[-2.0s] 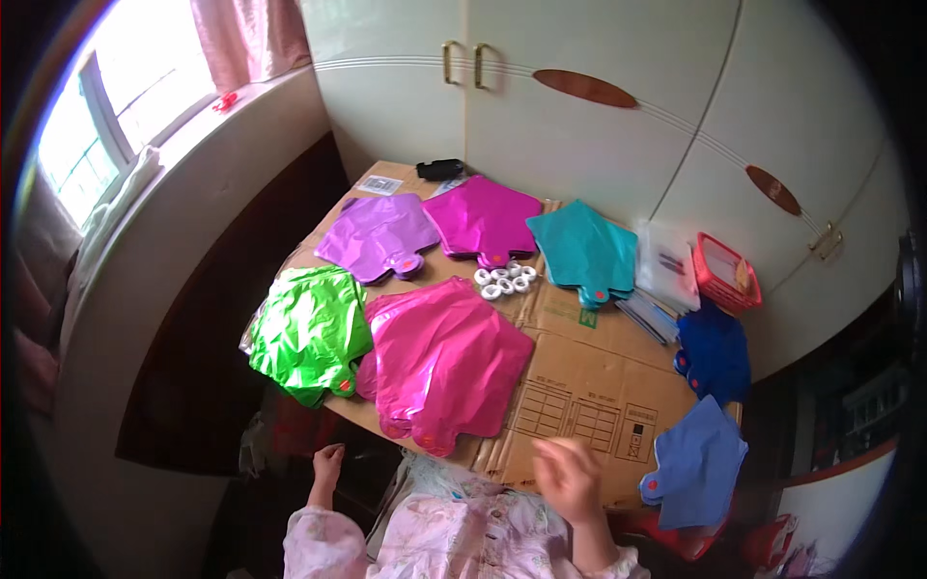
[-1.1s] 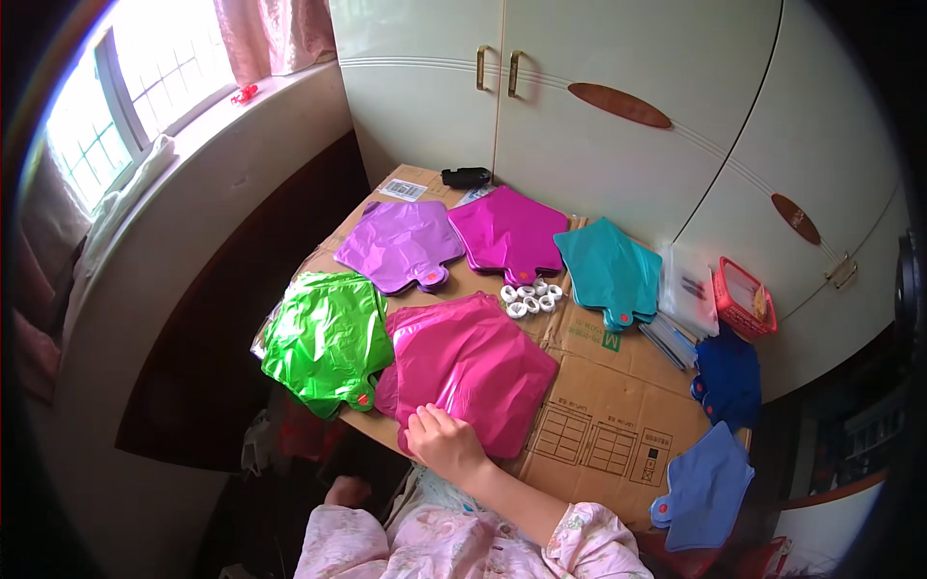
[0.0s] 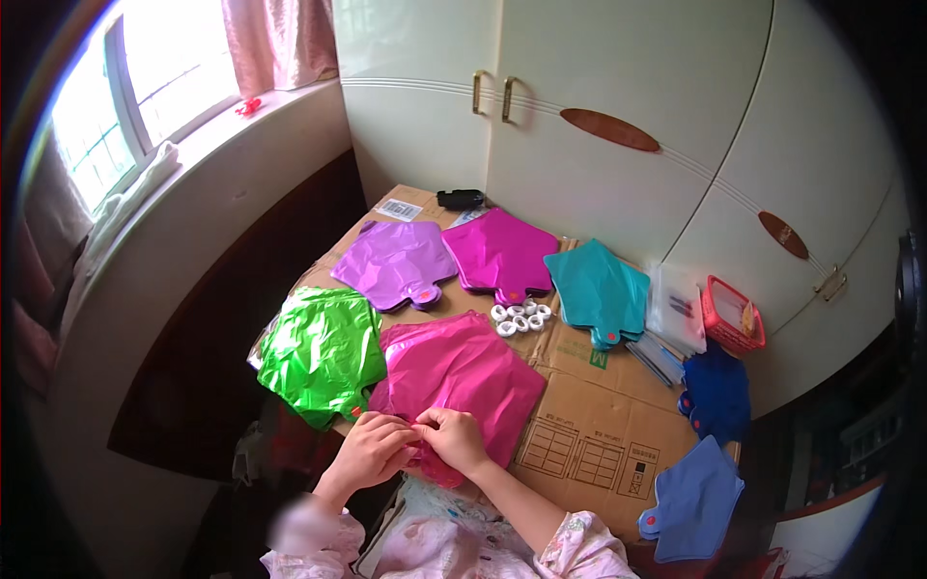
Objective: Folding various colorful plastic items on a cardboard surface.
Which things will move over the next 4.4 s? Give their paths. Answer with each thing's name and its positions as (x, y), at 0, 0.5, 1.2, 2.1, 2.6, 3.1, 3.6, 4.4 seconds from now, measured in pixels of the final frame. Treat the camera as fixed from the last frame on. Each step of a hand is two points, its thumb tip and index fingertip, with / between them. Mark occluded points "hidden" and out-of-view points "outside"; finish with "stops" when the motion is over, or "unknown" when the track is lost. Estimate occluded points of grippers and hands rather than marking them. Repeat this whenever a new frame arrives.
pink star foil balloon: (463, 385) (468, 375) (600, 334) (659, 436) (714, 435) stops
light blue star foil balloon: (695, 501) (695, 501) (695, 501) (695, 501) (695, 501) (700, 503) (730, 516) (769, 387)
left hand: (405, 446)/(413, 434) (411, 442)/(406, 427) (431, 453)/(437, 404) (537, 477)/(569, 452) (604, 461)/(623, 441) (646, 494)/(663, 484) (644, 493)/(663, 496) (641, 493)/(658, 485)
right hand: (411, 424)/(418, 421) (433, 400)/(433, 403) (656, 358)/(646, 349) (598, 485)/(629, 466) (658, 491)/(660, 496) (663, 493)/(666, 502) (763, 529)/(766, 529) (741, 398)/(741, 395)

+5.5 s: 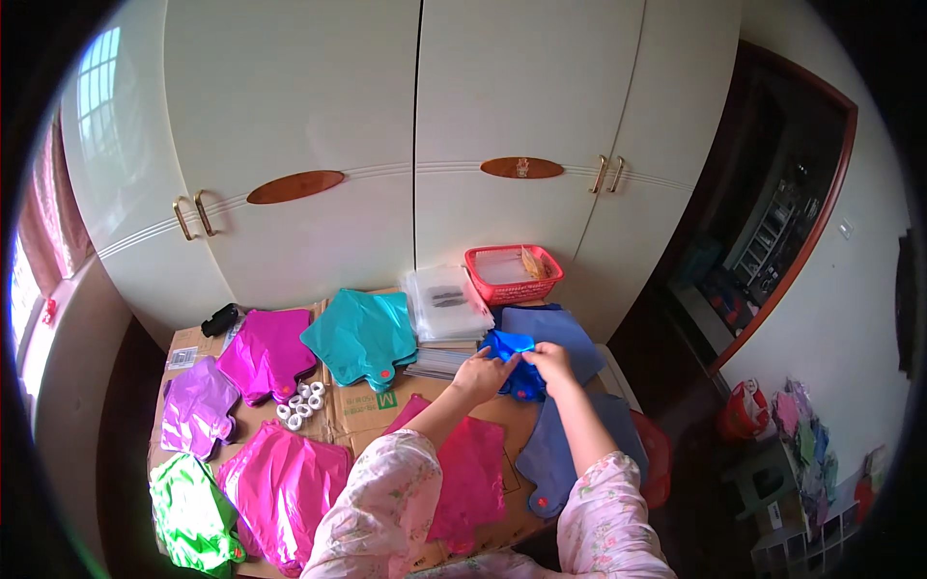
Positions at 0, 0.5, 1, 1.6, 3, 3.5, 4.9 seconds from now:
light blue star foil balloon: (556, 339) (613, 303) (365, 282) (359, 325) (347, 299) (380, 257) (386, 208)
dark blue star foil balloon: (513, 353) (621, 285) (320, 280) (311, 343) (318, 295) hidden (405, 168)
teal star foil balloon: (361, 334) (361, 334) (361, 334) (361, 334) (354, 339) (352, 336) (412, 223)
left hand: (501, 385)/(516, 360) (505, 384)/(515, 370) (349, 391)/(354, 371) (340, 397)/(342, 380) (355, 395)/(356, 379) stops
right hand: (524, 352)/(528, 356) (630, 259)/(624, 256) (373, 334)/(369, 336) (361, 372)/(359, 368) (371, 316)/(375, 318) (381, 313)/(378, 311) (447, 203)/(449, 184)

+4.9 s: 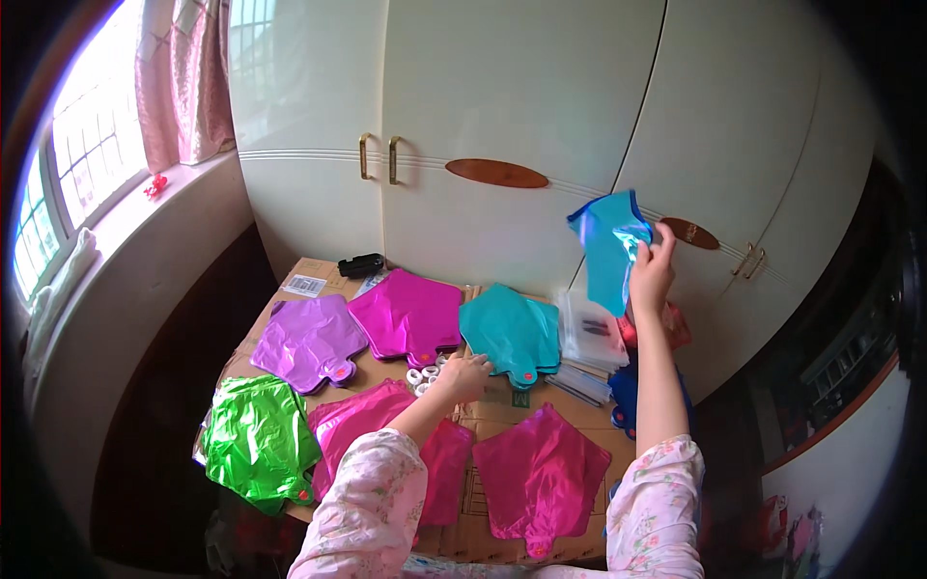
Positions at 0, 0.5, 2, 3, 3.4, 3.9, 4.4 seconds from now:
light blue star foil balloon: (587, 229) (438, 276) (412, 305) (449, 260) (429, 238) (387, 194) (317, 332)
teal star foil balloon: (611, 252) (455, 304) (465, 327) (527, 267) (555, 239) (457, 298) (373, 349)
magenta star foil balloon: (407, 314) (407, 314) (403, 345) (427, 311) (519, 268) (379, 174) hidden
left hand: (482, 384)/(489, 369) (379, 366)/(382, 347) (391, 352)/(392, 342) (403, 352)/(383, 341) (399, 360)/(381, 342) (324, 343)/(308, 339) (291, 387)/(281, 379)
right hand: (642, 245)/(649, 230) (412, 311)/(415, 312) (404, 344)/(410, 339) (486, 287)/(485, 291) (561, 248)/(568, 247) (361, 248)/(358, 247) (323, 390)/(327, 384)

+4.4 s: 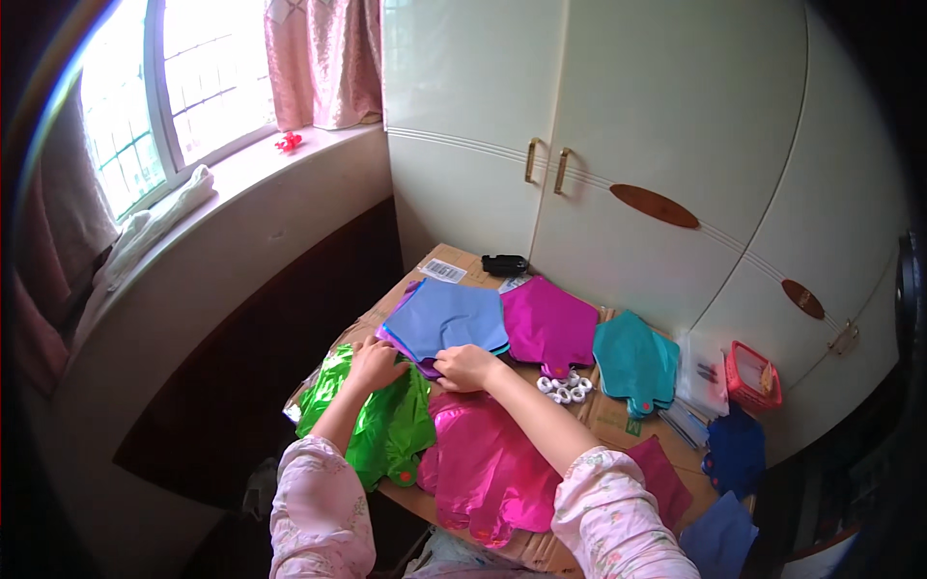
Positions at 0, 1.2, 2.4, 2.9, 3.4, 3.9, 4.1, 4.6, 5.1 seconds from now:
light blue star foil balloon: (449, 318) (454, 315) (478, 236) (378, 402) stops
teal star foil balloon: (500, 347) hidden hidden (442, 435) stops
light purple star foil balloon: (394, 327) (432, 355) (452, 282) hidden hidden hidden hidden hidden hidden
green star foil balloon: (374, 420) (374, 420) (374, 420) (374, 420) (374, 420) (354, 481) stops
left hand: (407, 366)/(397, 356) (423, 352)/(422, 352) (397, 372)/(379, 344) (356, 432)/(356, 402) (326, 434)/(323, 420) (343, 472)/(343, 464) (351, 475)/(352, 464) (349, 468)/(346, 461) (355, 475)/(353, 467)
right hand: (442, 377)/(446, 371) (442, 355)/(449, 352) (454, 296)/(452, 292) (380, 472)/(386, 468) (373, 469)/(379, 469) (373, 460)/(372, 453) stops

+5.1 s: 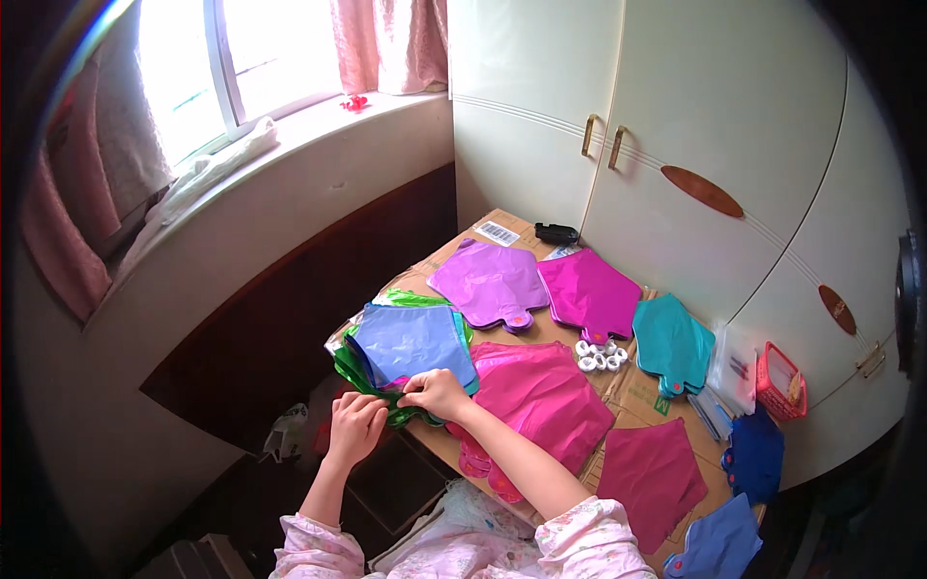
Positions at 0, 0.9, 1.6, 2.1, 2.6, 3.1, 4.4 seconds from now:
light blue star foil balloon: (413, 343) hidden (662, 475) (643, 471) (633, 478) (611, 502) (608, 521)
green star foil balloon: (385, 400) (591, 255) hidden hidden hidden (600, 441) (607, 456)
left hand: (385, 412)/(384, 404) (388, 397)/(366, 361) (629, 507)/(632, 484) (606, 497)/(617, 465) (536, 559)/(555, 549) (572, 567)/(577, 572) (559, 553)/outside
right hand: (403, 398)/(407, 393) (642, 268)/(644, 266) (618, 539)/(623, 533) (640, 531)/(651, 514) (677, 444)/(691, 424) (652, 480)/(671, 458) (659, 449)/(659, 461)

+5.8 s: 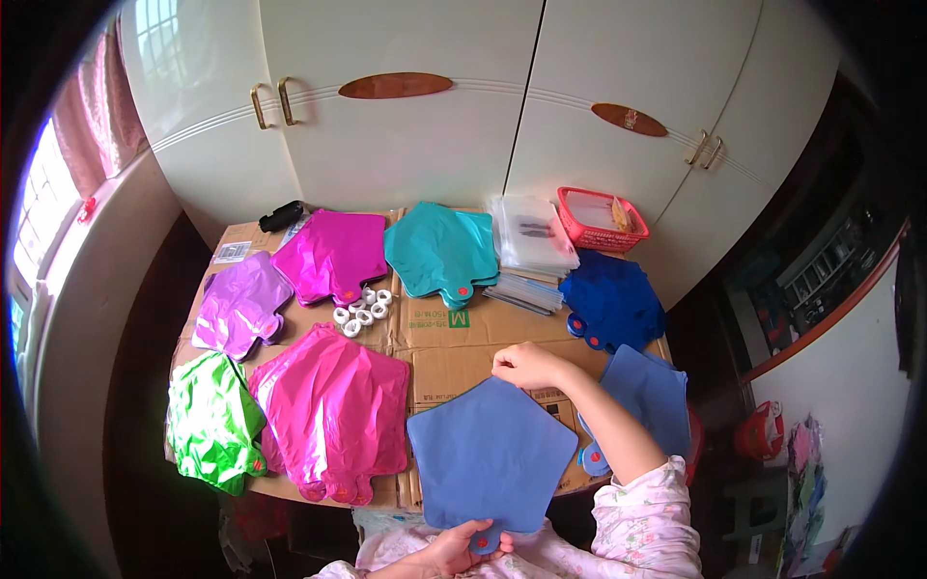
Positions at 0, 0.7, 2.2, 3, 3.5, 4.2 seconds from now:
left hand: (484, 519)/(501, 534) (466, 496)/(505, 522) (481, 513)/(512, 538) (486, 517)/(503, 537) stops

